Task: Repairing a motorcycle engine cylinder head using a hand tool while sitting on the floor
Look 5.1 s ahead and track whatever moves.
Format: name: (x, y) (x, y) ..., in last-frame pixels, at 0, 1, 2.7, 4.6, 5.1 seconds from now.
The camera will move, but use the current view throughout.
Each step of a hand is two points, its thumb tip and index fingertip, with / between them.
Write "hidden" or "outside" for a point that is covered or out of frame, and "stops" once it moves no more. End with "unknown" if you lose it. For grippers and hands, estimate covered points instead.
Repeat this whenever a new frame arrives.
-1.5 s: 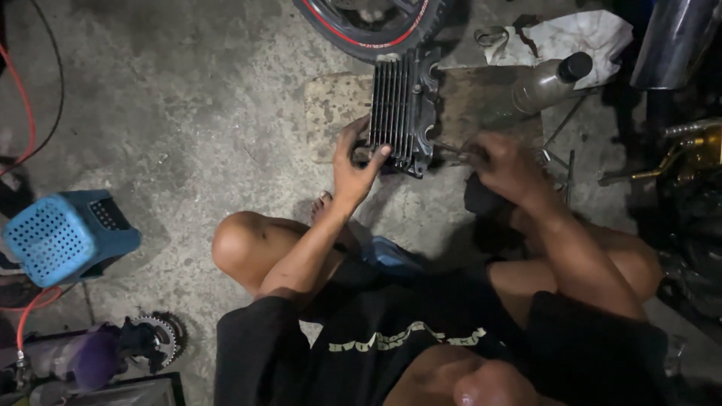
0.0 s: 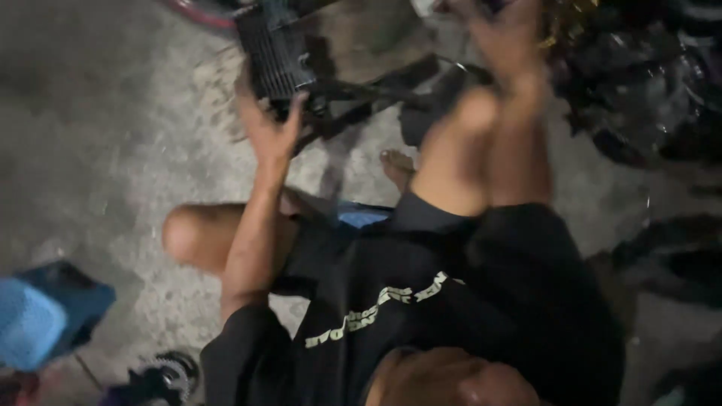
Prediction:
black finned cylinder head: (282, 62) (223, 72) (264, 68) (219, 88) (233, 82)
left hand: (300, 93)/(244, 63) (237, 123)/(193, 121) (230, 29)/(232, 6) (190, 67)/(172, 58) (191, 62)/(181, 56)
right hand: outside/(455, 14) (441, 99)/(450, 94) outside (402, 117)/(429, 106) unknown

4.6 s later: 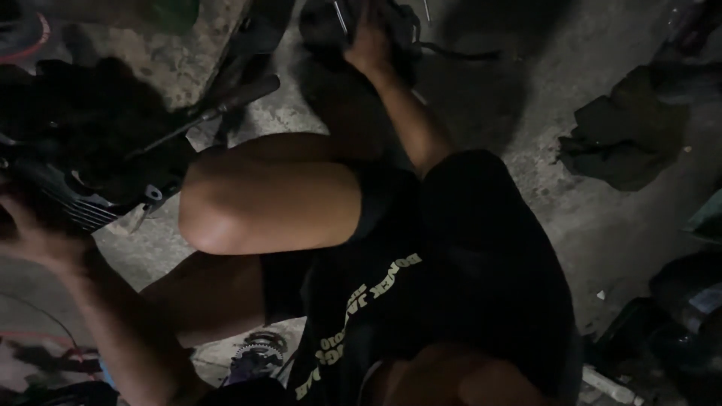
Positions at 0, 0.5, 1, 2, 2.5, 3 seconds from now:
black finned cylinder head: (85, 175) (88, 169) (85, 175) (80, 208) (101, 200) (80, 193)
left hand: (32, 178)/(3, 186) (19, 189)/(1, 194) (4, 187)/outside (12, 203)/outside (25, 181)/(6, 165) (25, 184)/outside

